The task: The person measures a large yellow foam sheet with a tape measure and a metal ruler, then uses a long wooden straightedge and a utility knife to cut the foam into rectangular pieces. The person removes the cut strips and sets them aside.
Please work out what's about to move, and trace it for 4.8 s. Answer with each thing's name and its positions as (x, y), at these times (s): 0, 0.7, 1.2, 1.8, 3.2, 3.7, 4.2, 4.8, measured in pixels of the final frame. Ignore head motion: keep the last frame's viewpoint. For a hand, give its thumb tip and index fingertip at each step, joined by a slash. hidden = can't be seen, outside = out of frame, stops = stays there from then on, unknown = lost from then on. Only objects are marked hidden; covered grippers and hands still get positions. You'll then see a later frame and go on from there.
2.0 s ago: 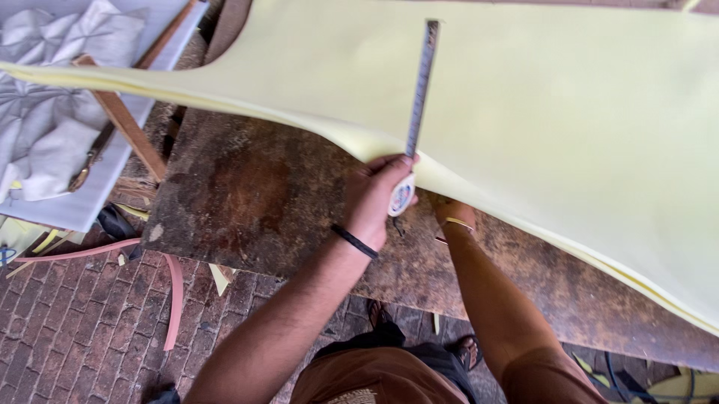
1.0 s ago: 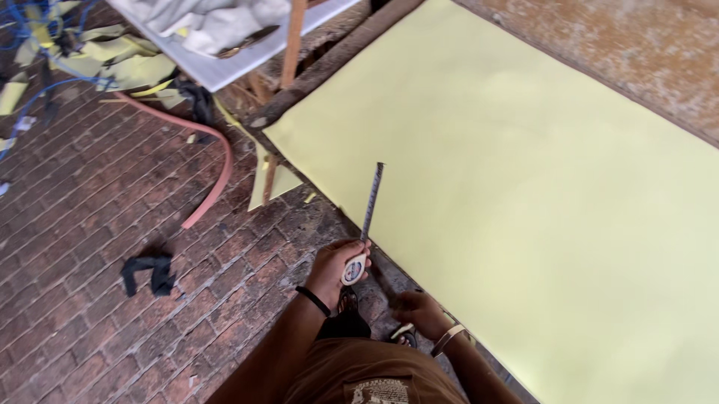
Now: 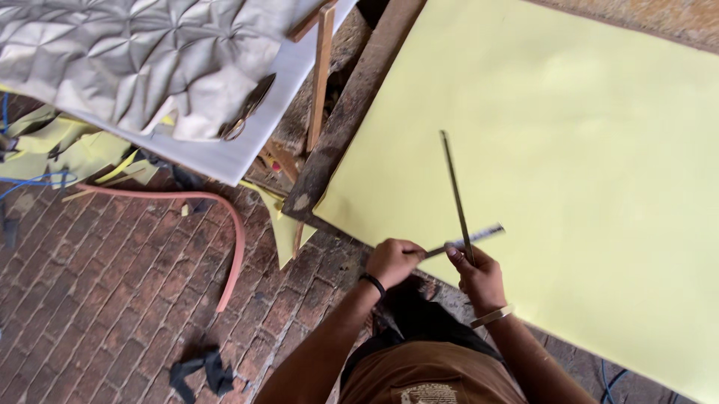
blue tape measure: (413, 258) (338, 147) (341, 137) (335, 135) (324, 141) (321, 139) (348, 88) (370, 35)
metal ruler: (457, 200) (619, 188) (536, 184) (485, 165) (542, 311) (540, 334) (528, 246) (518, 176)
left hand: (421, 256)/(420, 256) (347, 150)/(348, 149) (346, 141)/(348, 142) (341, 138)/(342, 140) (329, 148)/(326, 147) (327, 145)/(325, 144) (352, 95)/(351, 96) (374, 42)/(373, 45)
right hand: (452, 251)/(448, 257) (555, 199)/(550, 205) (476, 198)/(471, 203) (452, 189)/(443, 196) (525, 348)/(533, 343) (530, 375)/(535, 369) (510, 280)/(515, 275) (507, 204)/(510, 200)

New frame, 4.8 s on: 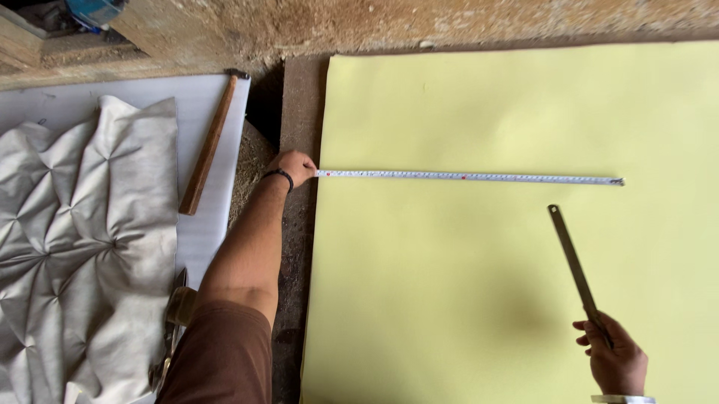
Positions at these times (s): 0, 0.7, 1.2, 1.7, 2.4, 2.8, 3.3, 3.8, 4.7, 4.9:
blue tape measure: (306, 169) (305, 169) (309, 166) (306, 167) (369, 299) (400, 331) stops
metal ruler: (577, 273) (642, 229) (638, 234) (633, 237) (546, 318) (547, 361) (507, 400) outside outside outside
long wooden straightedge: (182, 305) (182, 305) (182, 305) (182, 305) (182, 305) (227, 298) (250, 278) outside (613, 314) (642, 263)
left hand: (315, 173)/(315, 173) (314, 173)/(312, 170) (314, 171)/(311, 171) (315, 173)/(312, 171) (387, 289)/(371, 268) (265, 312)/(203, 328) (270, 323)/(267, 316) outside (649, 300)/(632, 291) (599, 298)/(576, 273)
right hand: (589, 324)/(587, 312) (637, 288)/(641, 276) (639, 284)/(643, 273) (653, 300)/(653, 287) (540, 386)/(542, 367) outside outside outside outside outside

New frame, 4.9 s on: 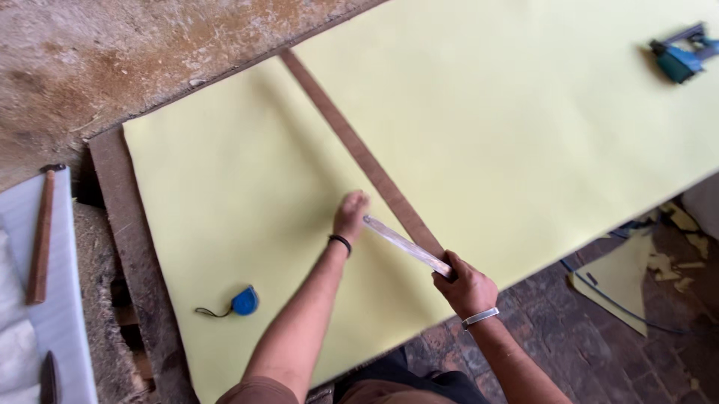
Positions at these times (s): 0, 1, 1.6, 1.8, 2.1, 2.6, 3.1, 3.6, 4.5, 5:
metal ruler: (408, 246) (406, 212) (419, 224) (420, 221) (430, 231) (430, 237) (428, 238) (421, 250) (389, 93) (345, 59)
long wooden straightedge: (365, 160) (369, 141) (376, 145) (378, 141) (388, 149) (393, 154) (393, 154) (379, 153) (378, 157) (367, 133)
left hand: (369, 197)/(361, 189) (393, 173)/(370, 149) (405, 166)/(378, 134) (407, 164)/(380, 132) (409, 160)/(382, 127) (408, 156)/(382, 124) (409, 158)/(382, 127) (401, 166)/(374, 135) (384, 168)/(360, 122) (382, 166)/(360, 122)
right hand: (437, 274)/(446, 251) (428, 239)/(444, 215) (439, 259)/(453, 241) (441, 257)/(455, 237) (454, 270)/(470, 250) (456, 272)/(471, 256) (455, 274)/(470, 259) (447, 281)/(461, 262) (398, 128)/(397, 124) (362, 88)/(364, 78)

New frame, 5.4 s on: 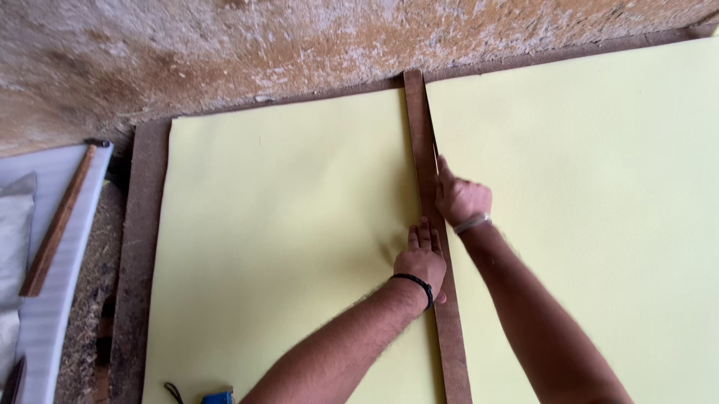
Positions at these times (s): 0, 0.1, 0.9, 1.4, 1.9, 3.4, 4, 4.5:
blue tape measure: (218, 398) (218, 398) (218, 398) (218, 398) (218, 398) (218, 398) outside outside
metal ruler: (433, 132) (428, 134) outside outside outside outside outside outside
long wooden straightedge: (435, 236) (433, 235) (453, 305) outside outside outside outside outside
rectangular yellow foam piece: hidden hidden hidden hidden hidden (293, 320) (301, 341) (301, 341)
left hand: (441, 305)/(432, 228) (439, 304)/(431, 228) (452, 293)/(441, 220) outside/(488, 396) outside (165, 371)/(163, 374) outside/(236, 385) outside
right hand: (438, 175)/(440, 154) (435, 175)/(436, 154) outside outside outside outside outside outside

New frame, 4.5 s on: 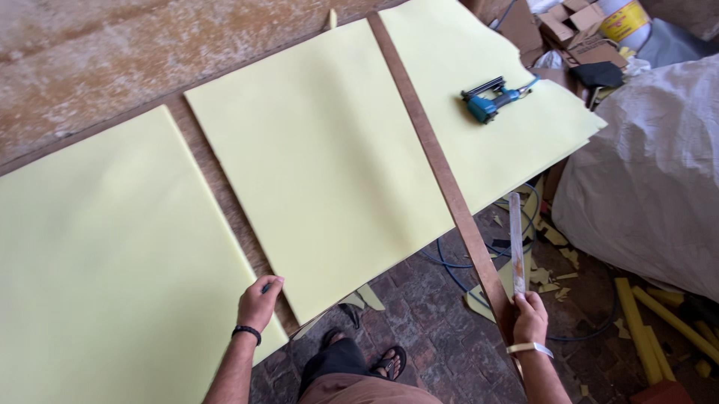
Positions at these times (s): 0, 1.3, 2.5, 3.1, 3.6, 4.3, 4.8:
blue tape measure: (266, 288) (439, 207) (229, 259) (235, 261) (236, 261) (239, 259) (245, 259)
metal ruler: (517, 247) (517, 130) (410, 121) (434, 118) (442, 125) (426, 118) (458, 171)
long wooden straightedge: (444, 180) (501, 69) (376, 78) stops
left hand: (279, 278)/(279, 278) (440, 191)/(436, 195) (240, 257)/(240, 258) (244, 257)/(243, 257) (246, 258)/(246, 258) (246, 256)/(247, 257) (251, 256)/(251, 256)
right hand: (520, 292)/(515, 294) (531, 171)/(526, 160) (406, 163)/(412, 160) (428, 148)/(431, 146) (432, 143)/(434, 141) (437, 147)/(436, 148) (469, 201)/(466, 197)

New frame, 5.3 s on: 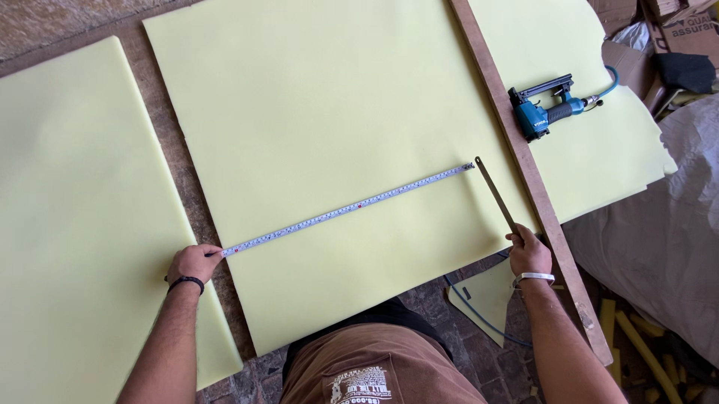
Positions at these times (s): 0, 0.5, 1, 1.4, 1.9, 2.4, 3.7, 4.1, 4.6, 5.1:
blue tape measure: (210, 256) (215, 251) (217, 247) (169, 157) (146, 97) (149, 100) (231, 176) (339, 198) (378, 194) (371, 198)
metal ruler: (499, 200) (500, 203) (510, 193) (449, 155) (396, 74) (414, 73) (504, 154) (514, 173) (472, 197) (460, 192)
long wooden straightedge: (525, 163) (525, 163) (525, 163) (525, 163) (525, 163) (525, 163) (474, 81) (534, 98) (516, 102) (513, 89)
left hand: (223, 255)/(221, 253) (225, 251)/(223, 249) (229, 247)/(229, 245) (184, 160)/(184, 157) (159, 102)/(161, 102) (160, 106)/(161, 106) (244, 179)/(242, 173) (344, 200)/(343, 198) (383, 196)/(372, 187) (408, 169)/(400, 154)
right hand: (514, 237)/(514, 227) (514, 233)/(515, 224) (519, 233)/(520, 223) (460, 191)/(458, 184) (410, 113)/(407, 110) (423, 106)/(424, 102) (494, 185)/(506, 183) (522, 203)/(548, 192) (491, 219)/(505, 207) (486, 213)/(498, 199)

